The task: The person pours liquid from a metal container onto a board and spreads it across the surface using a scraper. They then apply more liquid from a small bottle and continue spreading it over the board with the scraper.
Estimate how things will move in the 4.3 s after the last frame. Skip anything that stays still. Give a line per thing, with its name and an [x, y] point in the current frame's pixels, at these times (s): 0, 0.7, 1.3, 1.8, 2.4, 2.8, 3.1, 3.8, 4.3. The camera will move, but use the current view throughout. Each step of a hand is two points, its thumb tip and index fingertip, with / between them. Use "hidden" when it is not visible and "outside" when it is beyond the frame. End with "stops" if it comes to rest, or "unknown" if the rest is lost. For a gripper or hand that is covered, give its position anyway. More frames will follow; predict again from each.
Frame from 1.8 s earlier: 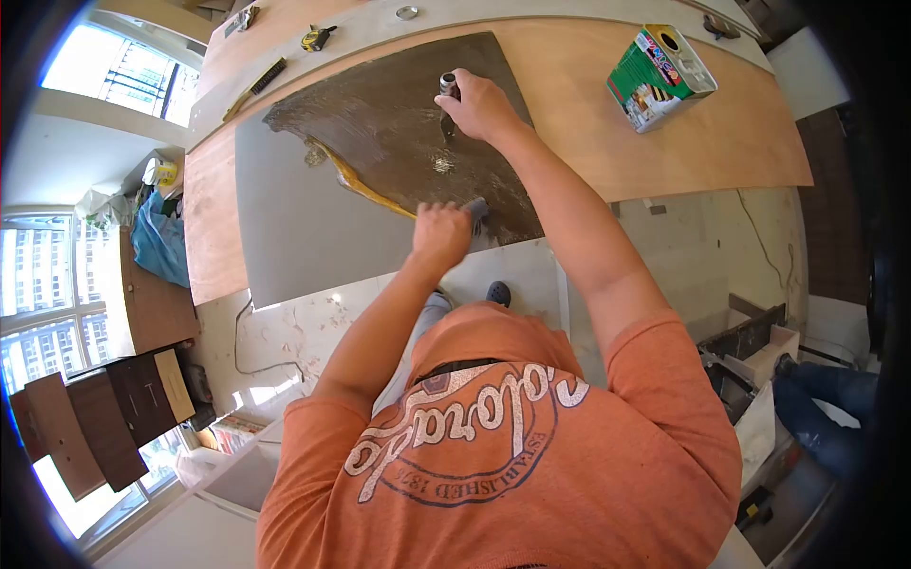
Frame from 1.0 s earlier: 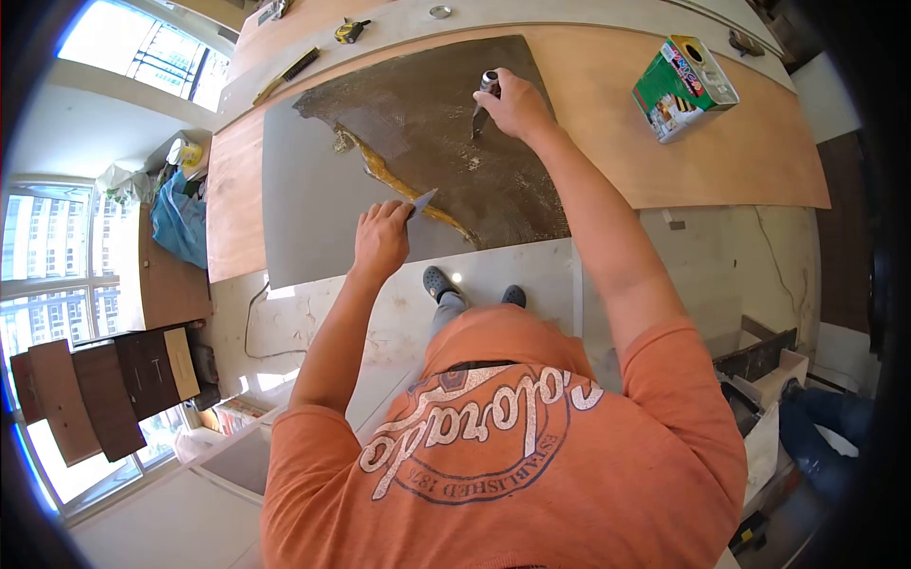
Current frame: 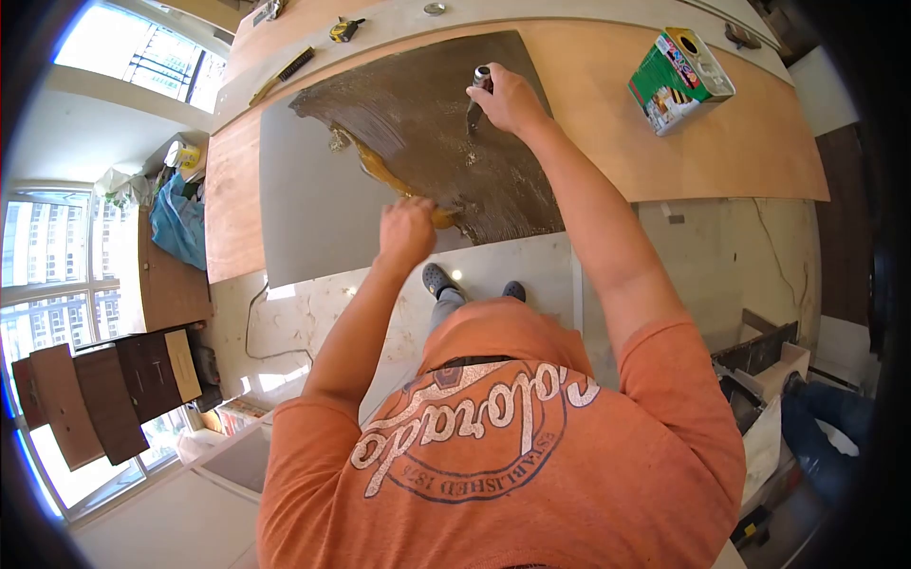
flat wide glue scraper: [438, 215] [416, 205] [336, 223] [314, 167] [458, 226] [411, 231] [391, 192] [284, 106] [283, 137]
putty knife with black and silver handle: [477, 95] [477, 95] [476, 96] [310, 247] [310, 245] [313, 249] [307, 240] [259, 186] [264, 148]
left hand: [425, 219]/[432, 213] [400, 213]/[409, 202] [316, 234]/[334, 220] [291, 175]/[307, 167] [447, 224]/[461, 234] [398, 222]/[409, 224] [384, 184]/[392, 187] [272, 100]/[286, 99] [271, 146]/[280, 136]
right hand: [468, 89]/[485, 85] [470, 90]/[486, 85] [468, 89]/[490, 88] [306, 253]/[312, 236] [307, 258]/[316, 247] [308, 258]/[314, 246] [302, 246]/[313, 235] [255, 189]/[264, 177] [258, 152]/[267, 142]

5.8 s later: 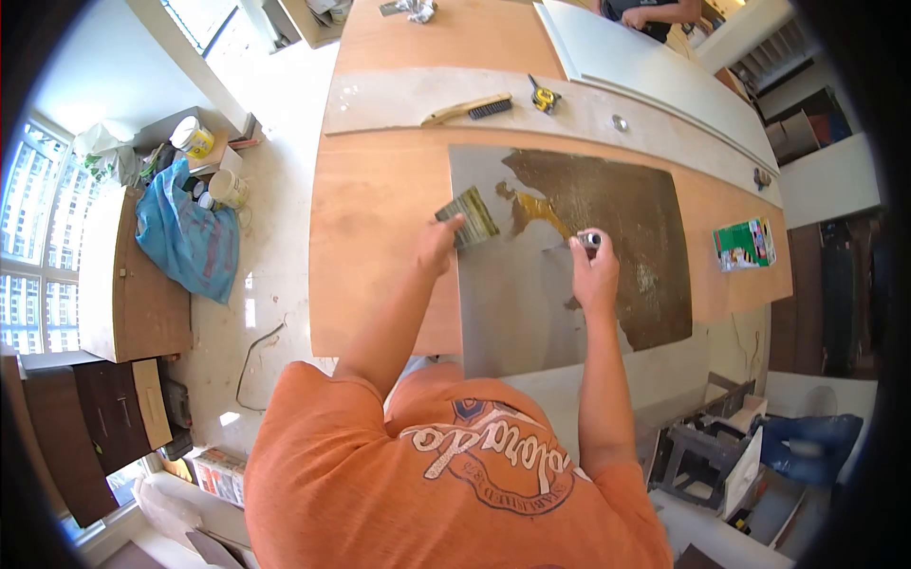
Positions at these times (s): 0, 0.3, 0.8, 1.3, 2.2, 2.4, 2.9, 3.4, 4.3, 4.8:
flat wide glue scraper: [467, 218] [464, 216] [460, 219] [459, 222] [546, 204] [515, 175] [517, 144] [508, 148] [507, 156] [465, 149]
left hand: [462, 216]/[464, 215] [455, 213]/[456, 212] [451, 214]/[455, 210] [448, 218]/[454, 216] [532, 201]/[535, 206] [513, 167]/[515, 173] [505, 138]/[507, 139] [497, 147]/[500, 147] [498, 170]/[500, 170] [460, 163]/[464, 161]

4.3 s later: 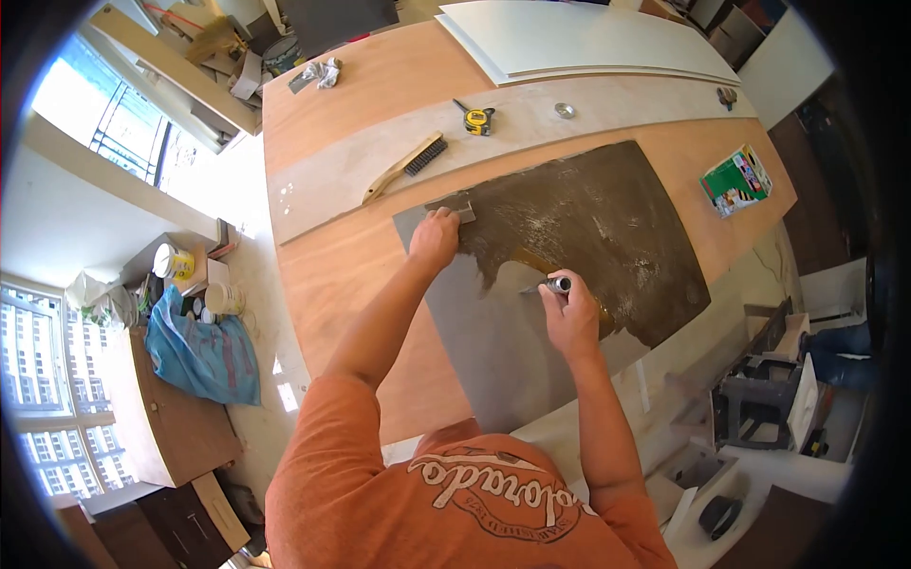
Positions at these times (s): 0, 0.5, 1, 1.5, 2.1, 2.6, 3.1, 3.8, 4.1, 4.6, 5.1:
flat wide glue scraper: [454, 209] [410, 217] [404, 221] [421, 220] [410, 234] [462, 282] [478, 200] [419, 274] [465, 281] [420, 245] [455, 256]
left hand: [450, 228]/[453, 226] [410, 234]/[414, 229] [402, 234]/[405, 227] [415, 233]/[424, 229] [392, 241]/[406, 237] [447, 304]/[460, 289] [461, 196]/[478, 194] [389, 279]/[411, 274] [456, 293]/[462, 286] [409, 261]/[412, 259] [448, 245]/[442, 246]

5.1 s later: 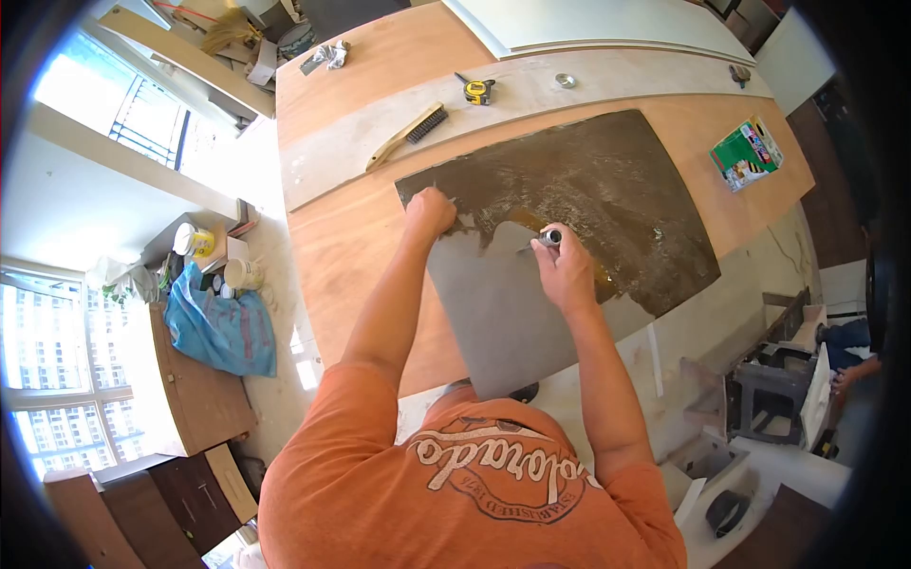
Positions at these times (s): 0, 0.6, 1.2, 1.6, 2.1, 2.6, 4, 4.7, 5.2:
flat wide glue scraper: [451, 215] [481, 173] [515, 214] [479, 217] [426, 268] [488, 310] [559, 215] [573, 241] [523, 235]
putty knife with black and silver handle: [542, 240] [558, 252] [568, 270] [567, 271] [565, 270] [570, 270] [583, 305] stops
left hand: [443, 204]/[439, 206] [465, 181]/[465, 180] [506, 209]/[510, 208] [461, 207]/[467, 210] [398, 268]/[415, 268] [470, 325]/[477, 316] [560, 234]/[554, 231] [564, 246]/[561, 244] [503, 230]/[506, 228]
right hand: [536, 243]/[548, 232] [552, 253]/[563, 245] [560, 274]/[572, 264] [561, 272]/[572, 263] [557, 273]/[569, 262] [564, 272]/[576, 261] [574, 307]/[587, 297] stops

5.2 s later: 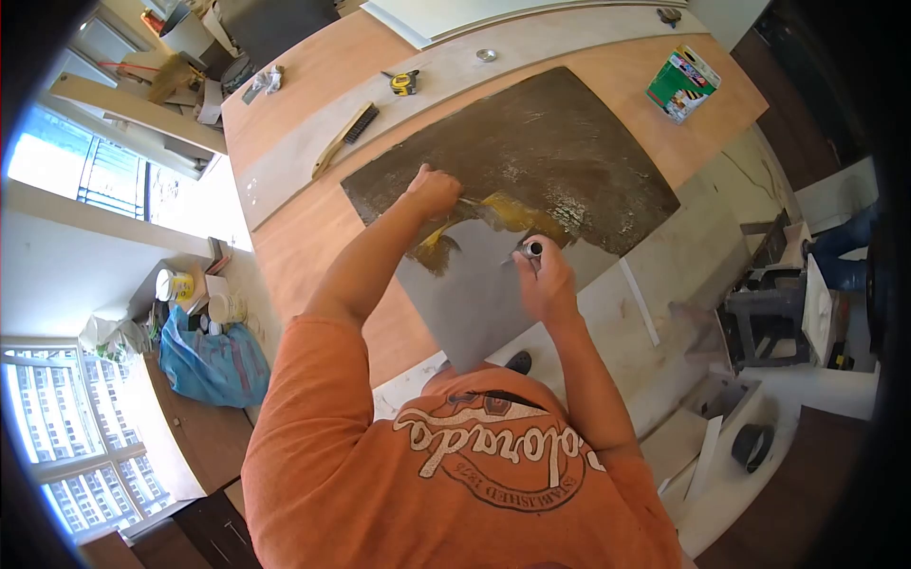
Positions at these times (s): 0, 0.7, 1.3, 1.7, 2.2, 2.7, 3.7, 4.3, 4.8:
flat wide glue scraper: [464, 202] [393, 252] [458, 325] [375, 208] [409, 271] [448, 293] [528, 197] [545, 225] [504, 239]
putty knife with black and silver handle: [525, 250] [522, 248] [529, 246] [530, 245] [528, 243] [526, 249] [577, 278] [595, 154] [589, 162]
left hand: [443, 201]/[447, 199] [368, 262]/[384, 257] [447, 344]/[456, 325] [363, 216]/[364, 211] [393, 282]/[403, 273] [438, 314]/[439, 294] [522, 208]/[515, 205] [534, 251]/[536, 245] [496, 238]/[492, 238]
right hand: [519, 256]/[531, 243] [516, 253]/[527, 239] [522, 251]/[533, 237] [520, 251]/[531, 237] [519, 248]/[529, 235] [520, 254]/[528, 240] [580, 288]/[574, 270] [590, 154]/[594, 146] [588, 157]/[594, 146]

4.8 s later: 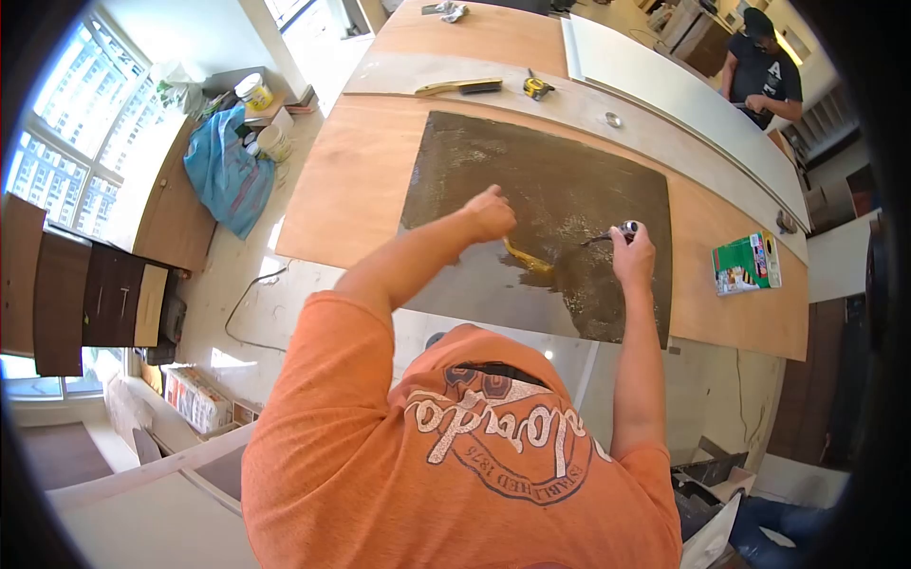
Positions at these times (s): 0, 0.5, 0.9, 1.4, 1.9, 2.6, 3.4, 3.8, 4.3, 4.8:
flat wide glue scraper: [504, 239] [397, 248] [405, 218] [424, 263] [395, 253] [569, 278] [446, 268] [394, 274] [388, 306] [431, 310]
left hand: [498, 232]/[496, 231] [380, 242]/[388, 245] [391, 221]/[403, 223] [408, 281]/[415, 272] [393, 265]/[390, 265] [557, 289]/[555, 286] [435, 263]/[442, 262] [371, 276]/[389, 269] [365, 312]/[380, 305] [427, 332]/[431, 314]

